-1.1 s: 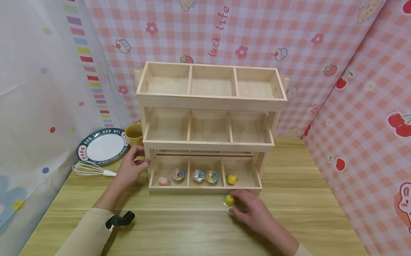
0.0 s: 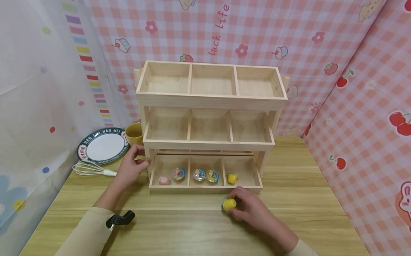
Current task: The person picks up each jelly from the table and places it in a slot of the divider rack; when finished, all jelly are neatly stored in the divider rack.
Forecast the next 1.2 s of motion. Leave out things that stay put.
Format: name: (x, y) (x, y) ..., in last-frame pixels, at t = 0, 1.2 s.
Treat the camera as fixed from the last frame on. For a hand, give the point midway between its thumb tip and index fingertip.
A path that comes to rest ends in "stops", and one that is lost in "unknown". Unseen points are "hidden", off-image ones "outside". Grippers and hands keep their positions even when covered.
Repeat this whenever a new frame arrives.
yellow jelly cup: (229, 204) (245, 179)
right hand: (226, 202) (242, 178)

